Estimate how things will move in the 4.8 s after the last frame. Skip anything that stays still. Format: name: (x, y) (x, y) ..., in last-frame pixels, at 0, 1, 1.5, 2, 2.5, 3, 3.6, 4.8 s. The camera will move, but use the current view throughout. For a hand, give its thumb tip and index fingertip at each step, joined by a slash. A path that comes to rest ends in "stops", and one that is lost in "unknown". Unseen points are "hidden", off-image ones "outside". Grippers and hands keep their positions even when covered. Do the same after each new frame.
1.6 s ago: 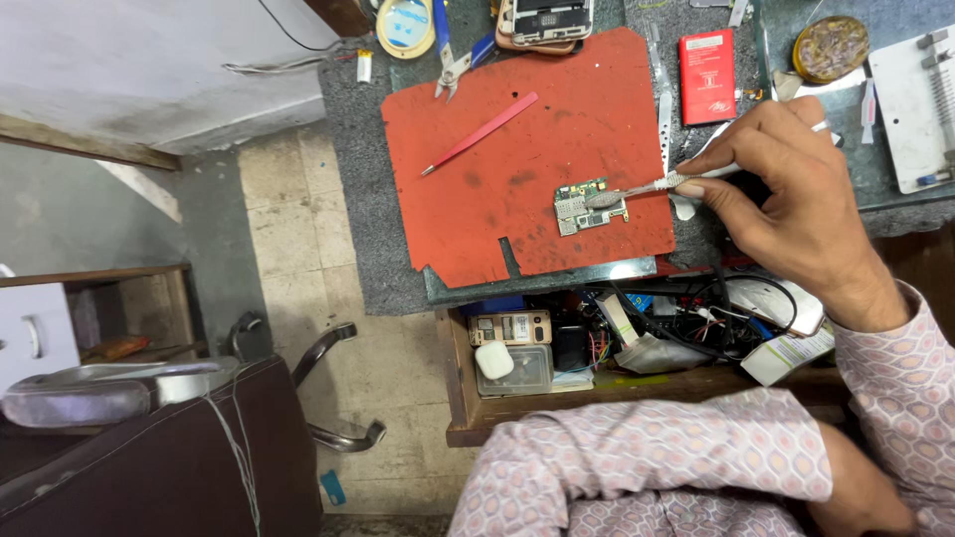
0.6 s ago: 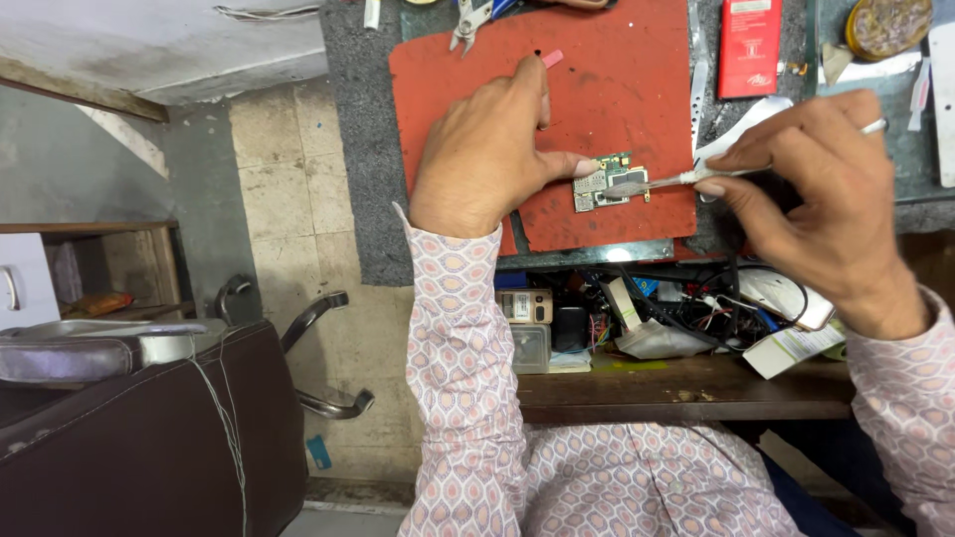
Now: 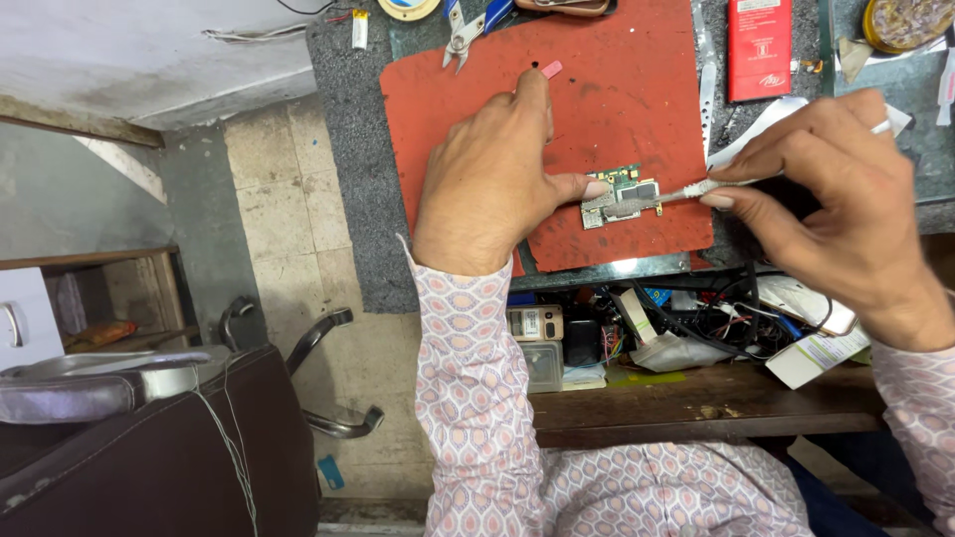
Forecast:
white toothbrush: (716, 185) (712, 193) (753, 167) (747, 165) (728, 183) (767, 165) (795, 168) (812, 177)
left hand: (599, 198)/(535, 85) (604, 198)/(535, 67) (610, 196)/(538, 60) (608, 191)/(543, 62) (613, 191)/(546, 60) (617, 176)/(553, 95) (649, 168)/(574, 108) (630, 174)/(565, 105)
right hand: (721, 185)/(743, 169) (714, 204)/(738, 189) (744, 180)/(766, 163) (735, 179)/(760, 162) (717, 201)/(737, 183) (746, 186)/(770, 163) (779, 196)/(802, 170) (787, 204)/(803, 166)

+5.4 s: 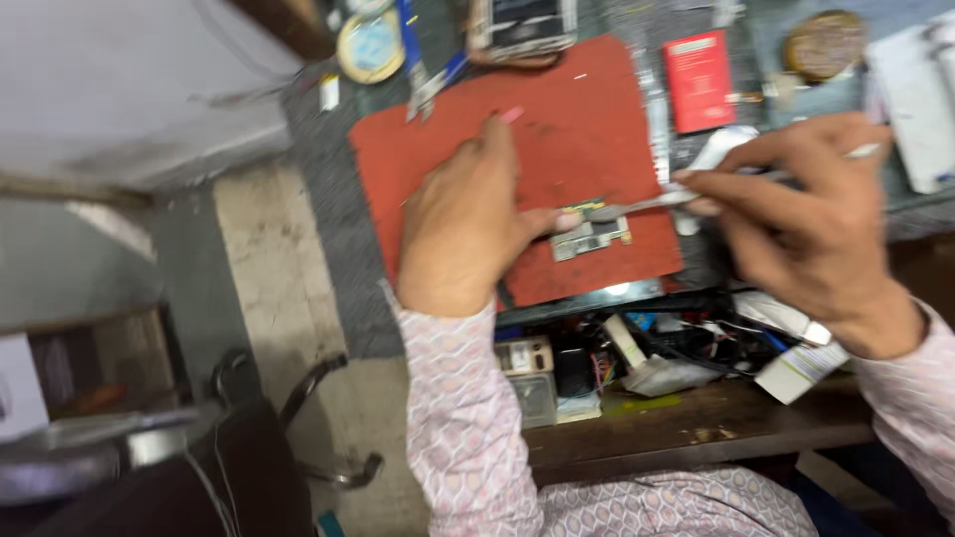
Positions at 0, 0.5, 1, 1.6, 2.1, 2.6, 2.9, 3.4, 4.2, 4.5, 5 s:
white toothbrush: (701, 191) (638, 221) (649, 230) (642, 231) (664, 215) (669, 220) (663, 217) (668, 204) (651, 216) (665, 206) (662, 210)
left hand: (567, 226)/(499, 123) (534, 249)/(448, 153) (551, 250)/(468, 148) (552, 249)/(465, 149) (552, 251)/(468, 151) (554, 253)/(478, 152) (554, 248)/(479, 150) (552, 247)/(472, 150) (550, 248)/(466, 154) stops
right hand: (711, 202)/(688, 184) (643, 228)/(638, 219) (648, 231)/(652, 215) (658, 231)/(658, 226) (667, 216)/(668, 212) (668, 213)/(665, 204) (670, 219)/(665, 213) (670, 216)/(663, 205) (651, 221)/(653, 208) (670, 211)/(667, 203) (663, 209)/(660, 200)

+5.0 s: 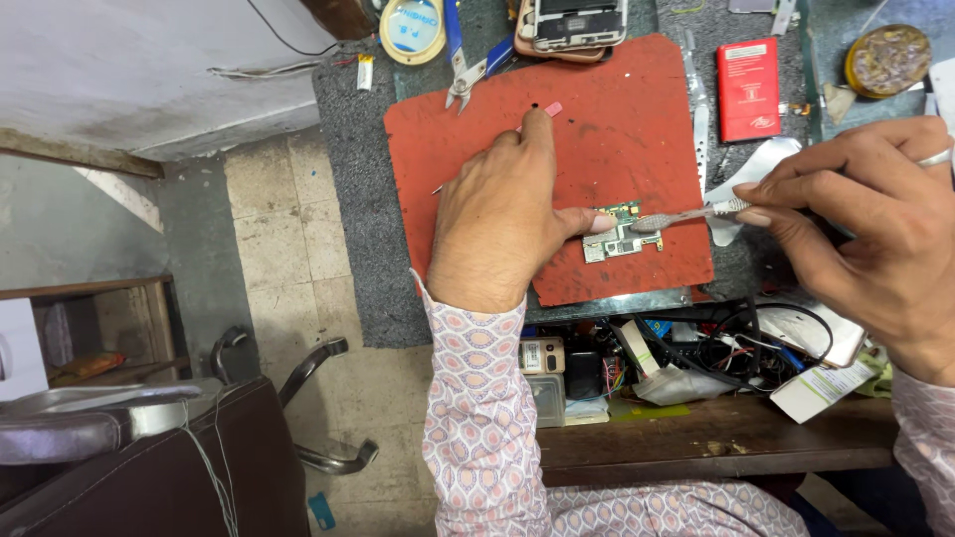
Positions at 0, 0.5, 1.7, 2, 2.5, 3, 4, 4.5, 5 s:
white toothbrush: (749, 203) (728, 214) (745, 205) (759, 202) (746, 209) (740, 222) (752, 215) (749, 206) (731, 211)
right hand: (749, 202)/(750, 191) (739, 217)/(740, 203) (748, 210)/(756, 195) (756, 210)/(764, 194) (751, 217)/(760, 202) (746, 231)/(751, 216) (744, 230)/(754, 213) (745, 217)/(750, 200) (734, 213)/(732, 198)

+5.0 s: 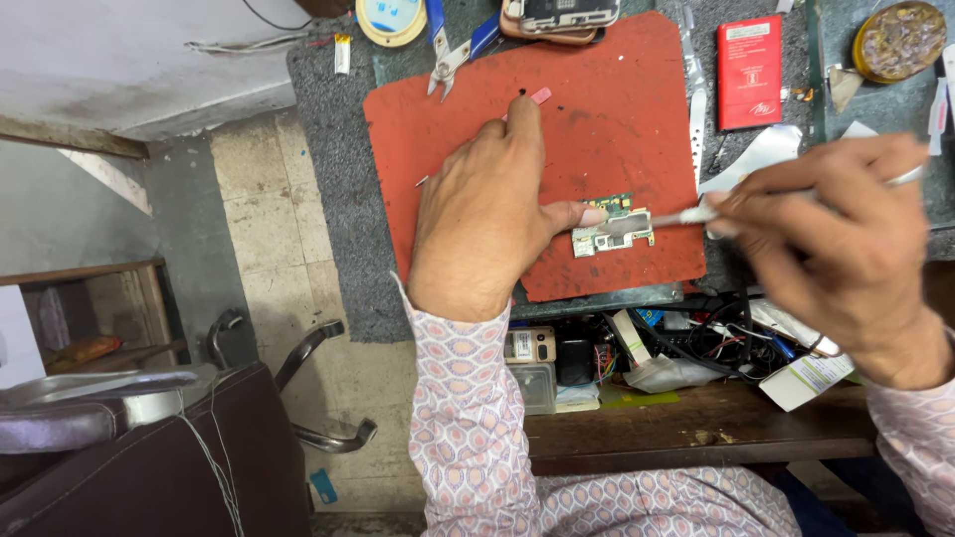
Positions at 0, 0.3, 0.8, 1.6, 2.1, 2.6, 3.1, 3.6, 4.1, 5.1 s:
white toothbrush: (722, 210) (734, 200) (705, 213) (718, 206) (739, 213) (744, 212) (711, 227) (735, 209) (714, 228) (745, 213)
right hand: (725, 212)/(723, 197) (736, 209)/(726, 195) (730, 217)/(721, 204) (758, 209)/(740, 198) (759, 223)/(748, 216) (745, 212)/(747, 216) (741, 225)/(736, 218) (741, 210)/(736, 203) (719, 229)/(720, 212) (730, 222)/(748, 196)

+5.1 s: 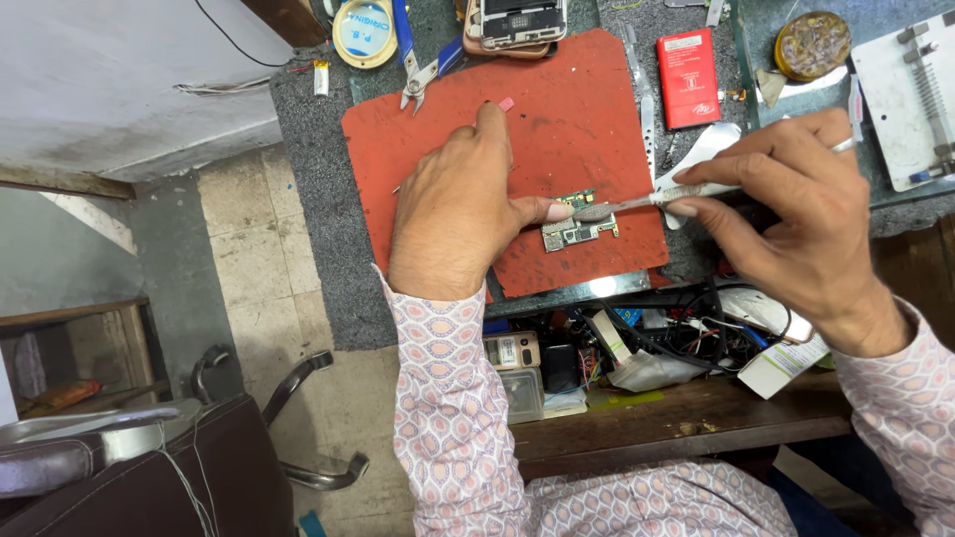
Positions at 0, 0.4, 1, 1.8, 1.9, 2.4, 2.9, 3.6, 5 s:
white toothbrush: (692, 191) (698, 186) (690, 198) (684, 195) (675, 206) (685, 197) (674, 209) (677, 206) (671, 217)
right hand: (681, 200)/(693, 174) (687, 195)/(709, 185) (683, 203)/(703, 188) (679, 198)/(699, 187) (673, 212)/(693, 198) (680, 203)/(700, 193) (673, 217)/(688, 203) (688, 206)/(701, 199) (688, 227)/(705, 214)

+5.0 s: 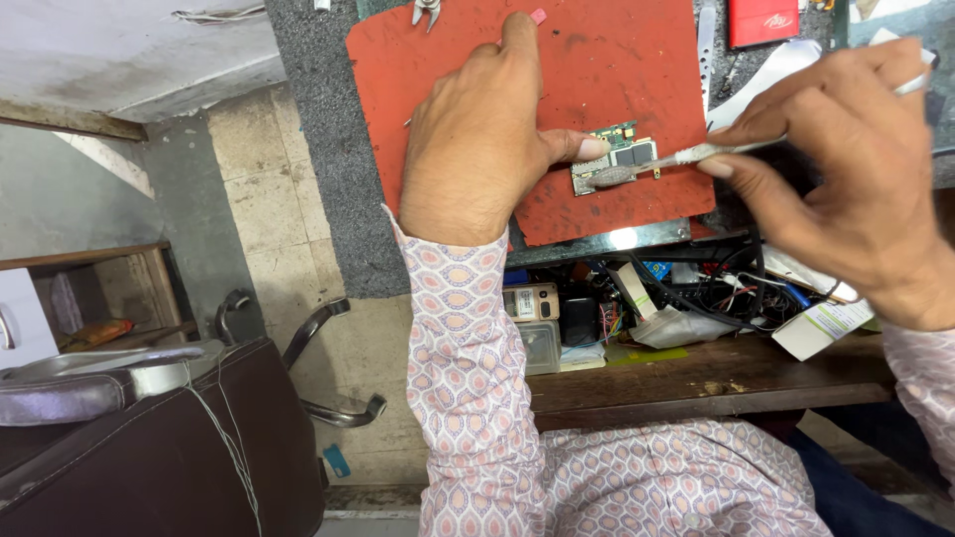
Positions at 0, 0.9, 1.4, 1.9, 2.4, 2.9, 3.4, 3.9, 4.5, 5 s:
white toothbrush: (716, 149) (745, 120) (758, 110) (735, 121) (723, 139) (733, 131) (716, 145) (709, 142) (709, 139) (722, 139)
left hand: (599, 156)/(517, 20) (596, 154)/(513, 27) (593, 153)/(508, 27) (588, 147)/(514, 60) (594, 157)/(511, 31) (598, 158)/(507, 25) stops
right hand: (736, 161)/(759, 143) (750, 132)/(776, 117) (770, 128)/(788, 117) (725, 121)/(748, 112) (729, 142)/(745, 129) (725, 130)/(743, 117) (721, 155)/(741, 139) (717, 141)/(741, 134) stops

